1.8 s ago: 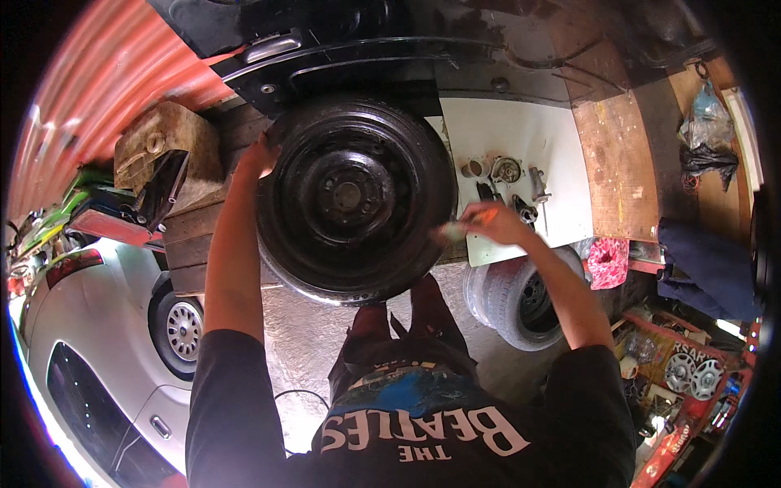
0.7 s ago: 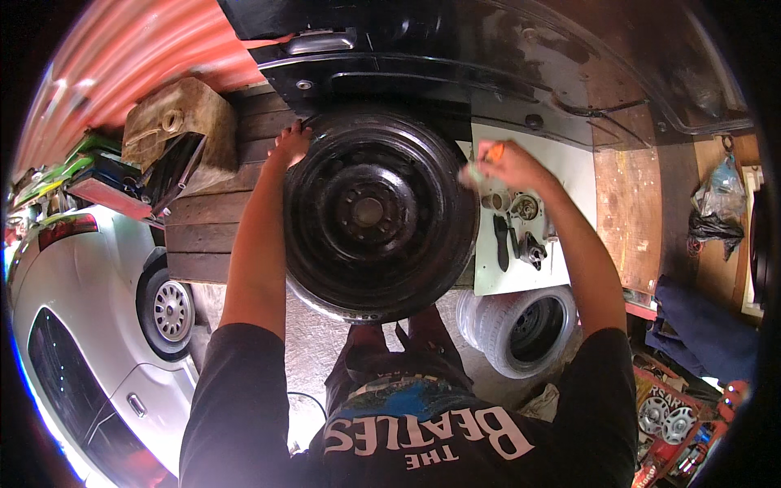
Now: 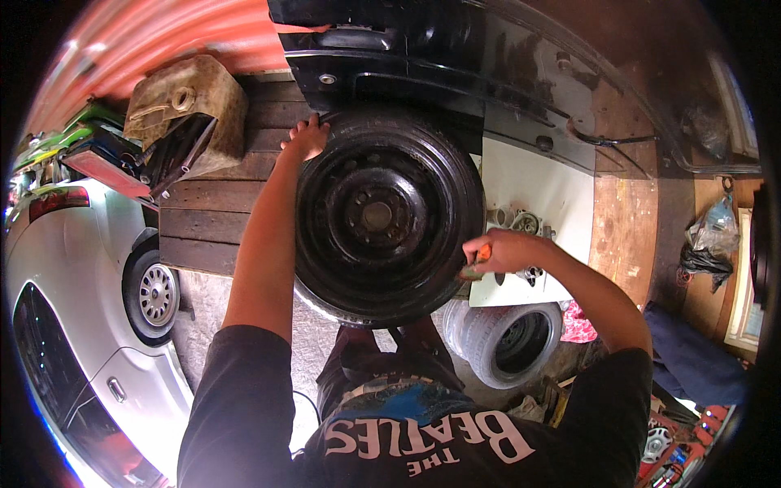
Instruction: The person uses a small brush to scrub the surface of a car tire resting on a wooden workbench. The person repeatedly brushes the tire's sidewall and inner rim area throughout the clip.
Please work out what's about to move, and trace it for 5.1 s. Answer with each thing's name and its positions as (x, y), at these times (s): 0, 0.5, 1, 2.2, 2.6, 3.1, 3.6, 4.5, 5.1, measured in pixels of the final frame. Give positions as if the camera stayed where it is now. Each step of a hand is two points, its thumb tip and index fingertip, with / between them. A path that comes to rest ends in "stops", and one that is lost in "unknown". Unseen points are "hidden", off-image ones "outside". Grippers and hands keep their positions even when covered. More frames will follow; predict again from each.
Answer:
small paintbrush with orange handle: (477, 260) (401, 113) (468, 207) (421, 186) (431, 185) (423, 152) (387, 142) (366, 148) (368, 159)
right hand: (474, 269)/(477, 261) (403, 115)/(398, 110) (473, 219)/(469, 211) (424, 192)/(418, 182) (432, 190)/(427, 179) (420, 163)/(426, 155) (378, 145)/(388, 141) (366, 139)/(368, 146) (365, 154)/(368, 160)

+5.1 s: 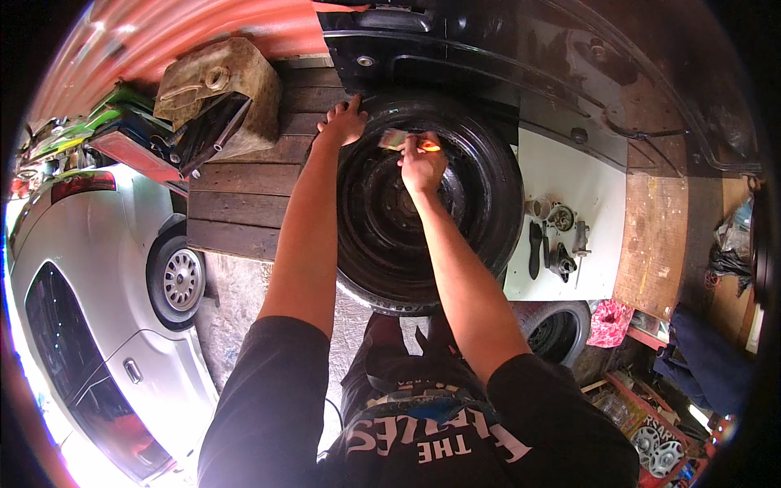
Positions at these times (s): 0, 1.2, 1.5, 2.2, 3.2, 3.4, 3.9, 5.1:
small paintbrush with orange handle: (408, 143) (429, 142) (370, 192) (411, 174) (416, 205) (426, 187) (413, 199) (459, 189)
right hand: (405, 137)/(407, 144) (428, 135)/(429, 140) (372, 170)/(374, 177) (413, 172)/(414, 178) (416, 189)/(418, 195) (429, 179)/(428, 185) (412, 191)/(414, 197) (457, 185)/(465, 183)

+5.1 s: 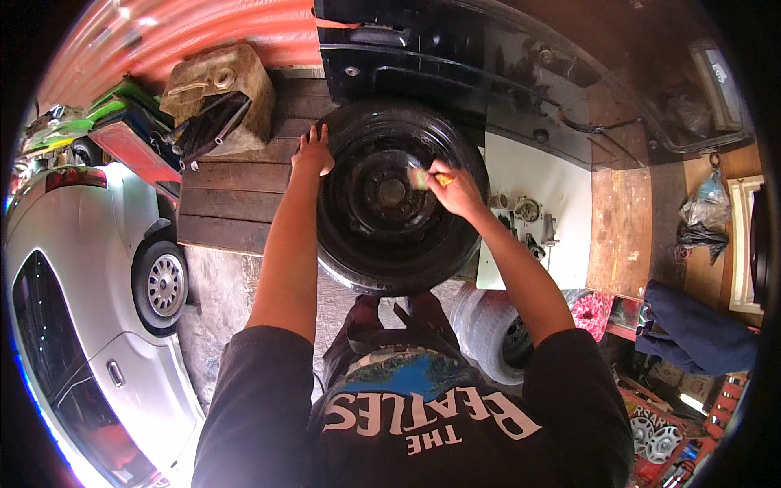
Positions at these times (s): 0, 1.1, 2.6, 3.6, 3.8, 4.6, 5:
small paintbrush with orange handle: (430, 179) (396, 246) (450, 186) (447, 181) (416, 234) (410, 231) (438, 179)
right hand: (428, 176)/(434, 174) (390, 247)/(397, 244) (447, 190)/(452, 184) (443, 184)/(449, 181) (412, 231)/(417, 233) (407, 235)/(412, 229) (433, 180)/(442, 176)

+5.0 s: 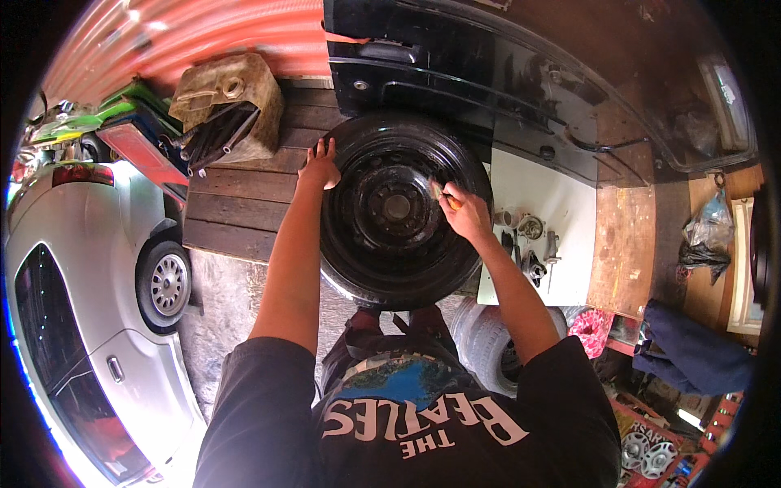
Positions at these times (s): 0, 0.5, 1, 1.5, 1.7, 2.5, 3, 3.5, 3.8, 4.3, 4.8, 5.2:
small paintbrush with orange handle: (444, 196) (451, 198) (446, 183) (369, 179) (423, 160) (381, 178) (443, 210) (411, 199) (448, 141) (485, 188) (464, 264) (447, 199)
right hand: (440, 196)/(449, 193) (448, 201)/(452, 195) (446, 192)/(450, 185) (375, 183)/(367, 178) (426, 168)/(420, 159) (376, 169)/(374, 174) (443, 217)/(446, 211) (406, 199)/(413, 192) (447, 146)/(450, 138) (480, 187)/(486, 184) (457, 260)/(464, 259) (446, 208)/(446, 194)

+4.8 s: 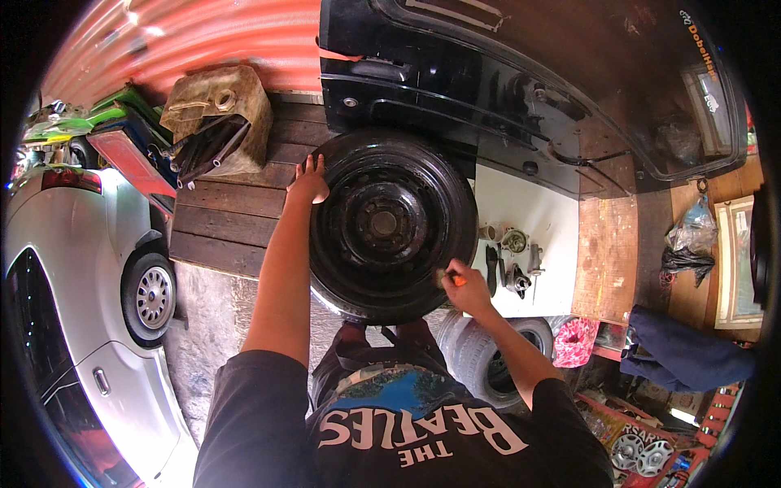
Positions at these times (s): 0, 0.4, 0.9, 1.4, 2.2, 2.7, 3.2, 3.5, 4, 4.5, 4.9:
small paintbrush with orange handle: (449, 278) (432, 215) (457, 207) (445, 272) (399, 196) (432, 222) (386, 265) (406, 173) (341, 213) (387, 171) (330, 205)
right hand: (442, 275)/(449, 273) (430, 223)/(431, 210) (453, 212)/(457, 203) (442, 266)/(447, 266) (403, 206)/(395, 191) (431, 226)/(433, 217) (379, 264)/(382, 264) (408, 168)/(408, 173) (336, 204)/(337, 211) (386, 164)/(385, 169) (322, 196)/(328, 198)

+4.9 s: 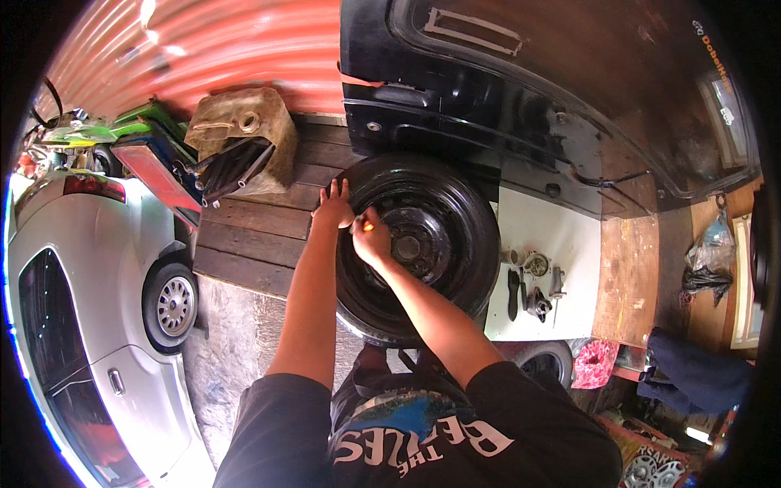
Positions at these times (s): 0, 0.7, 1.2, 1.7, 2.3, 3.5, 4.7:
small paintbrush with orange handle: (365, 226) (456, 220) (437, 208) (421, 292) (447, 177) (432, 173) (417, 180)
right hand: (358, 216)/(363, 219) (452, 227)/(459, 219) (437, 210)/(434, 200) (418, 299)/(423, 294) (449, 168)/(448, 171) (435, 167)/(433, 167) (418, 172)/(414, 173)

